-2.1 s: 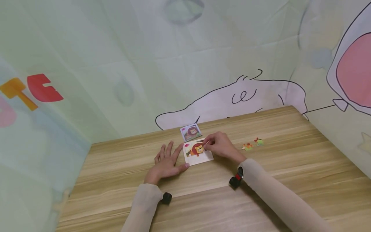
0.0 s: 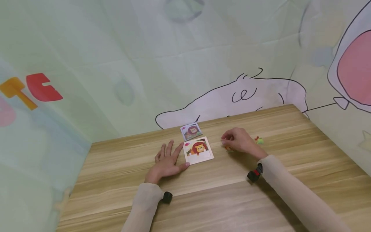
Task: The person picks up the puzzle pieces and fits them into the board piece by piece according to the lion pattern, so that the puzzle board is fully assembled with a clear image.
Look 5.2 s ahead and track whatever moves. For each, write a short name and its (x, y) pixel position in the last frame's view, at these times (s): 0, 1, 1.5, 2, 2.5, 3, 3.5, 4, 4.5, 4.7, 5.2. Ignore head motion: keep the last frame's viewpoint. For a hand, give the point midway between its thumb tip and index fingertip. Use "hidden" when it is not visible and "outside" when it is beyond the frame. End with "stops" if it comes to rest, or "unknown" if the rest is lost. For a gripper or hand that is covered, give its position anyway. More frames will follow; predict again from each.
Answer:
orange lion body puzzle piece: (228, 147) (229, 144) (224, 135) (216, 132) (207, 134) (198, 137) (193, 140) (190, 143) (191, 148) (191, 151) (191, 155)
right hand: (214, 141) (221, 142) (217, 132) (209, 129) (201, 130) (191, 134) (186, 136) (184, 140) (184, 145) (184, 147) (184, 152)

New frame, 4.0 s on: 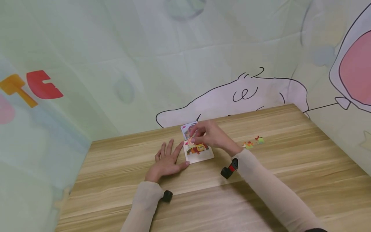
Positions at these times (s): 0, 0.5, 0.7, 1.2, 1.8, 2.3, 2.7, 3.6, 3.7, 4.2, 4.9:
orange lion body puzzle piece: (191, 142) (191, 147) (191, 150) (192, 154) stops
right hand: (184, 139) (184, 144) (185, 146) (185, 151) (184, 153) (184, 153) (184, 153) (193, 141) (197, 139) (218, 137) (239, 141)

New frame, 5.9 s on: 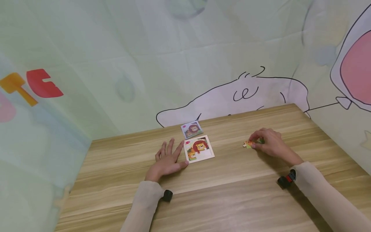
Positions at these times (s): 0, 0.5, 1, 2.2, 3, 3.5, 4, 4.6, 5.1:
yellow and green puzzle piece: (249, 144) (247, 142) (240, 141) (213, 143) (202, 151) (200, 154) stops
right hand: (242, 143) (243, 141) (235, 139) (209, 140) (198, 147) (195, 150) stops

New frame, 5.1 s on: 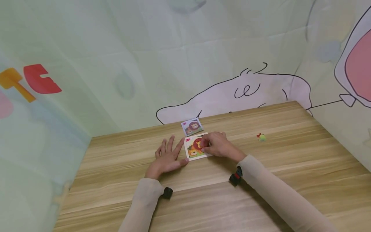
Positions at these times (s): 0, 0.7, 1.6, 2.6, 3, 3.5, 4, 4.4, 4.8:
green puzzle piece with red tab: (262, 137) (262, 137) (262, 137) (262, 137) (262, 137) (262, 137) (253, 137) (240, 138) (225, 140)
right hand: (195, 148) (199, 144) (231, 134) (252, 135) (252, 136) (253, 136) (245, 133) (232, 135) (218, 137)

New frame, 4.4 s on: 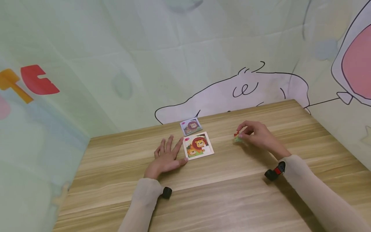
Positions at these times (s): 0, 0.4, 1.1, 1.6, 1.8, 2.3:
green puzzle piece with red tab: (238, 137) (224, 139) (209, 146) (207, 148) stops
right hand: (231, 134) (217, 136) (202, 140) (198, 144) stops

